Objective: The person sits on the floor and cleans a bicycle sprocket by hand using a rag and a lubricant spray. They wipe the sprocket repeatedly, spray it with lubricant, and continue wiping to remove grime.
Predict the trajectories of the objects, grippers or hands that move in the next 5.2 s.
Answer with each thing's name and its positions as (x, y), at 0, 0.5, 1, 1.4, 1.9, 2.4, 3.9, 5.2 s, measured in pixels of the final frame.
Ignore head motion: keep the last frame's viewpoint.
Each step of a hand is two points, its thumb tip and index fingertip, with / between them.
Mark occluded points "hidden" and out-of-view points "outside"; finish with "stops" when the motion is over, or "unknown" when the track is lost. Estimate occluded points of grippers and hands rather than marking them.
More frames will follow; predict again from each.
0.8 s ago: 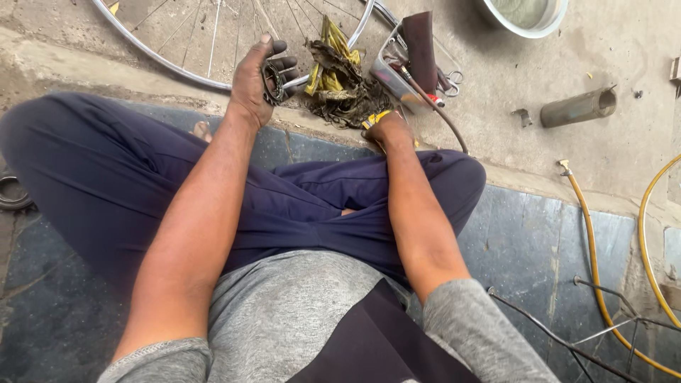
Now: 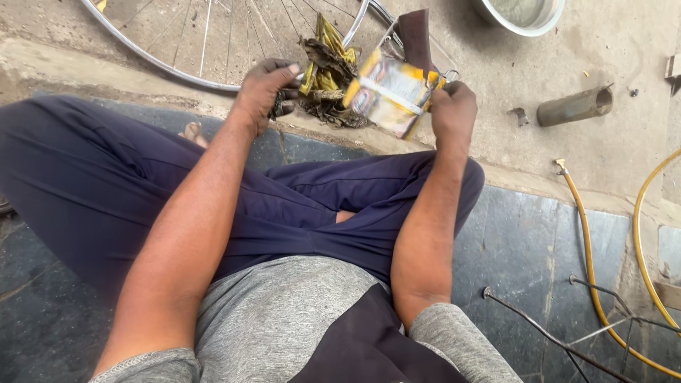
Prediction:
metal bicycle sprocket: (279, 103) (295, 118) (293, 108) hidden hidden hidden (226, 59) (279, 71)
yellow printed plastic packet: (390, 94) (360, 88) (338, 52) (333, 66) (339, 68) (345, 75) hidden hidden
left hand: (297, 67)/(294, 66) (301, 76)/(318, 90) (308, 80)/(307, 72) (308, 77)/(308, 71) (304, 71)/(308, 70) (301, 72)/(307, 80) (186, 14)/(218, 15) (245, 24)/(286, 23)
right hand: (438, 91)/(438, 93) (404, 80)/(402, 77) (395, 79)/(387, 61) (329, 93)/(330, 80) (341, 85)/(339, 76) (349, 85)/(343, 78) (443, 78)/(436, 75) (362, 113)/(361, 113)

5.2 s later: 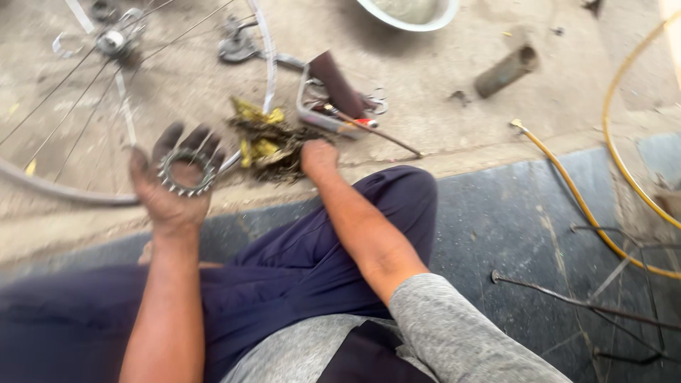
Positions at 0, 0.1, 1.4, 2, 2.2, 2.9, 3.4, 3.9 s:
metal bicycle sprocket: (186, 171) (187, 172) (208, 168) (205, 173) (198, 180) (203, 178) (209, 183) (215, 190)
left hand: (129, 151)/(180, 126) (130, 151)/(179, 126) (165, 144)/(205, 126) (164, 152)/(195, 134) (153, 160)/(195, 140) (160, 157)/(204, 136) (172, 158)/(213, 142) (203, 161)/(220, 155)
right hand: (313, 154)/(313, 154) (310, 154)/(310, 153) (326, 136)/(336, 142) (342, 126)/(338, 118) (353, 116)/(350, 118) (263, 175)/(247, 173) (263, 175)/(248, 172) (268, 177)/(250, 167)

